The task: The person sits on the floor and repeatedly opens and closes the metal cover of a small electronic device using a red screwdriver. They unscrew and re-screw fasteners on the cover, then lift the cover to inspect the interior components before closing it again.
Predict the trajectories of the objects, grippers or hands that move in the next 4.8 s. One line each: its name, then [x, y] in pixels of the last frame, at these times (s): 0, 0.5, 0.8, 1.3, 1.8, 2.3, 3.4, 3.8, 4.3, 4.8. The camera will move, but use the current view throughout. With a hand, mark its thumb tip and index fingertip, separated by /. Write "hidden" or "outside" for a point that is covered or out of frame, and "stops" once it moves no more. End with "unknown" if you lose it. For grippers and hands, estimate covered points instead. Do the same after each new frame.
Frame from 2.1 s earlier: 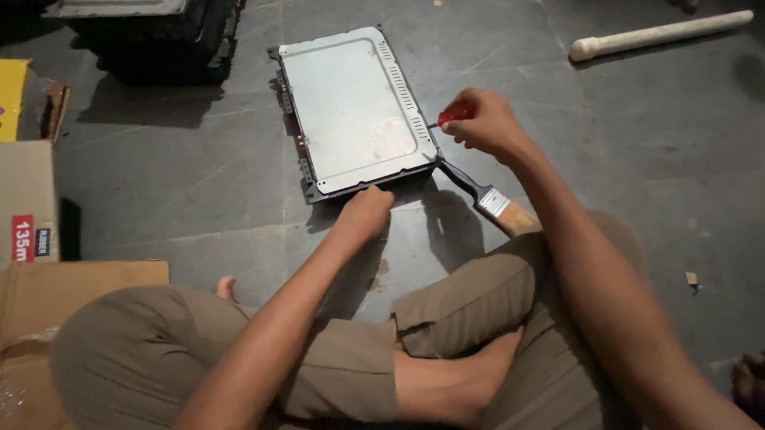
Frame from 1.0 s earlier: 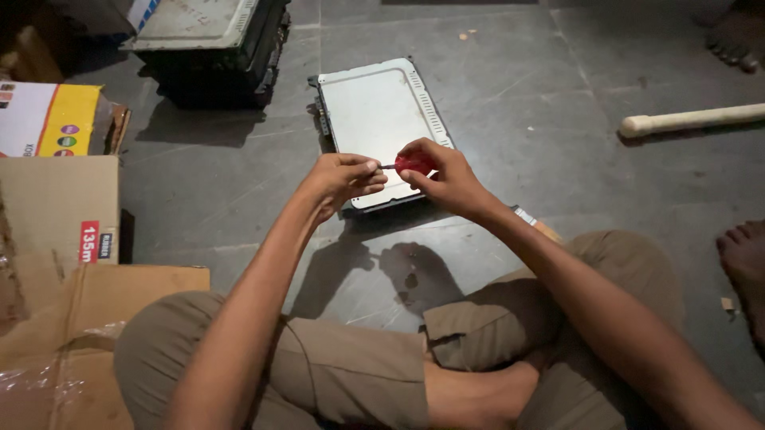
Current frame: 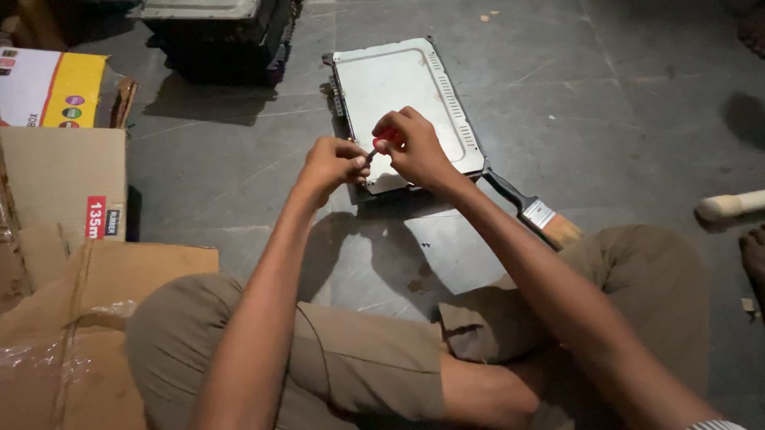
left hand: [365, 157]/[368, 160] [365, 155]/[368, 165] [367, 156]/[369, 165] [368, 153]/[372, 165] [371, 152]/[372, 161] [369, 151]/[371, 157] [366, 172]/[363, 161] stops

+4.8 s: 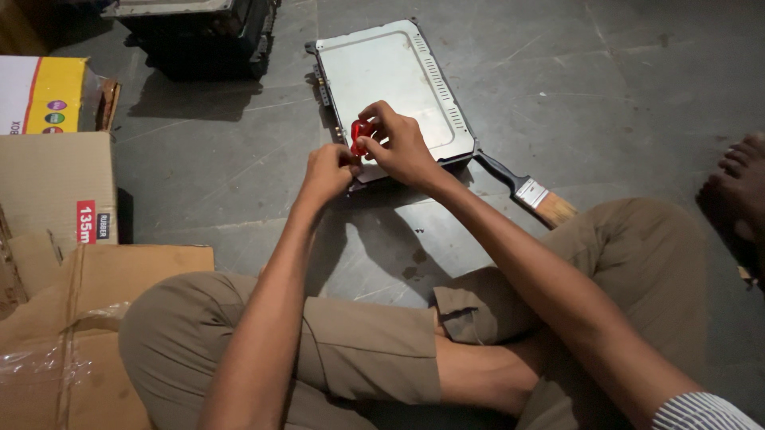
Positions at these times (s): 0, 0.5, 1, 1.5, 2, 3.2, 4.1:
red-handled screwdriver: [359, 141] [360, 141] [360, 144] [363, 144] [359, 149] [345, 155] hidden
right hand: [363, 140]/[366, 117] [363, 139]/[367, 118] [365, 140]/[362, 120] [366, 143]/[366, 121] [363, 148]/[359, 126] [340, 164]/[348, 143] [347, 167]/[349, 151]

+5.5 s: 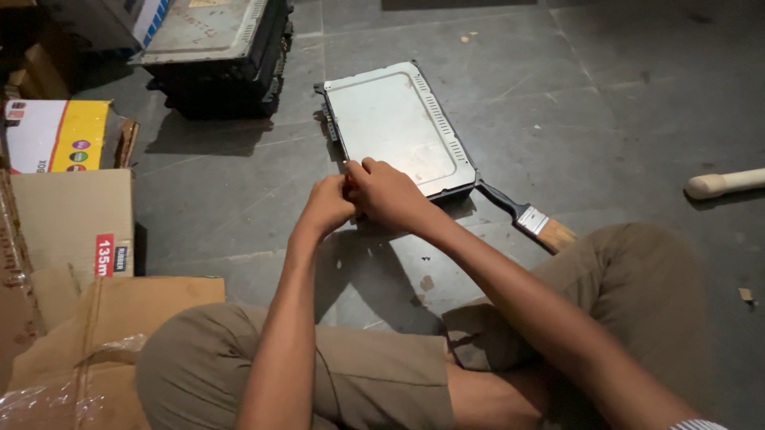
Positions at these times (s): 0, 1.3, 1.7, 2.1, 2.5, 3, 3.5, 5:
red-handled screwdriver: [351, 183] hidden [485, 160] hidden hidden hidden [495, 201] hidden
grey metal device cover: [394, 131] [392, 134] [398, 131] [393, 109] [369, 135] [406, 167] [409, 168] [397, 119]
left hand: [353, 204]/[355, 194] [352, 187]/[355, 183] [356, 189]/[356, 188] [331, 181]/[334, 181] [288, 179]/[294, 172] [285, 199]/[286, 195] [321, 172]/[332, 181] [356, 194]/[349, 197]
right hand: [354, 196]/[352, 174] [467, 148]/[461, 144] [456, 135]/[461, 146] [432, 119]/[426, 105] [468, 101]/[470, 103] [497, 131]/[508, 120] [458, 199]/[468, 207] [451, 125]/[445, 108]

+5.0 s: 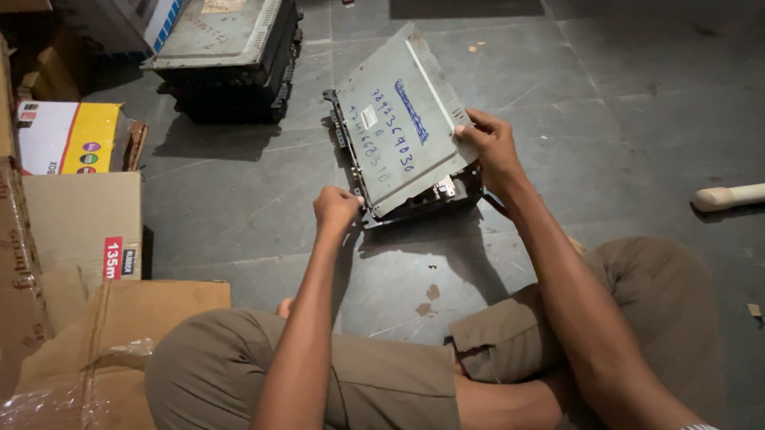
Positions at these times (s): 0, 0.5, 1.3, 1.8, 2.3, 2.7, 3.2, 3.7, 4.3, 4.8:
grey metal device cover: [404, 125] [396, 122] [391, 122] [398, 121] [395, 121] [385, 121] [388, 120] [391, 119] [388, 116] [385, 116]
right hand: [458, 132]/[452, 114] [446, 125]/[441, 107] [439, 114]/[434, 93] [451, 125]/[446, 104] [446, 122]/[442, 101] [431, 122]/[431, 96] [424, 114]/[419, 90] [438, 122]/[430, 98] [428, 122]/[425, 93] [425, 122]/[420, 93]

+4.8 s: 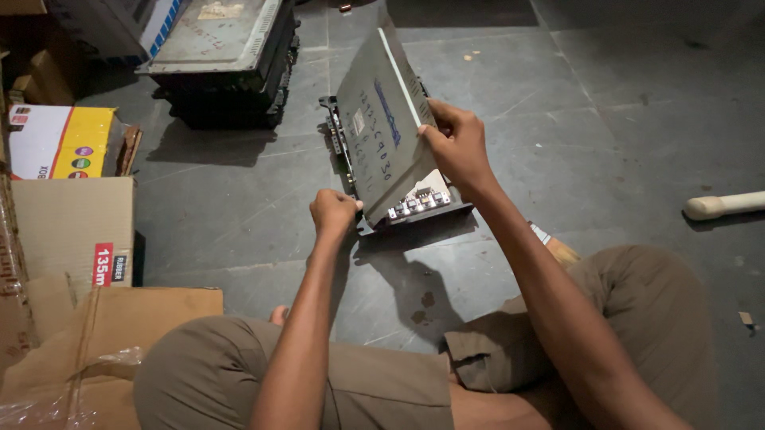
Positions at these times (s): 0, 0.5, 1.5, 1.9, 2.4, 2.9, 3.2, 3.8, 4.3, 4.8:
grey metal device cover: [385, 123] [385, 128] [379, 120] [378, 118] [391, 129] [374, 119] [391, 125] [403, 135] stops
right hand: [425, 130]/[421, 101] [427, 128]/[425, 102] [412, 119]/[402, 92] [414, 122]/[401, 92] [444, 134]/[449, 111] [412, 119]/[401, 90] [438, 131]/[430, 107] [464, 145]/[456, 125] stops

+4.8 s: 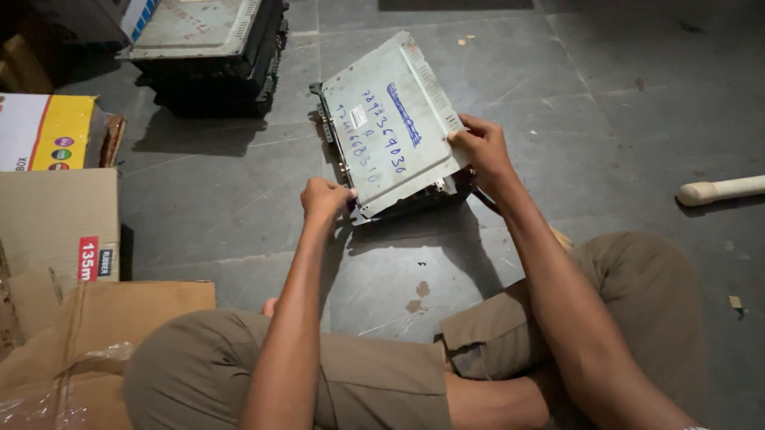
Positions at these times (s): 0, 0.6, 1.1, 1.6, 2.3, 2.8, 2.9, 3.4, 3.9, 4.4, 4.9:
grey metal device cover: [392, 127] [387, 122] [391, 120] [390, 123] [396, 130] [394, 133] [394, 132] [393, 127] [391, 125] [391, 126] [380, 116]
right hand: [452, 136]/[446, 118] [447, 133]/[441, 112] [452, 129]/[443, 112] [450, 128]/[445, 108] [455, 140]/[445, 121] [454, 151]/[448, 131] [454, 152]/[450, 129] [449, 145]/[447, 121] [447, 138]/[443, 119] [447, 139]/[443, 117] [427, 122]/[429, 95]

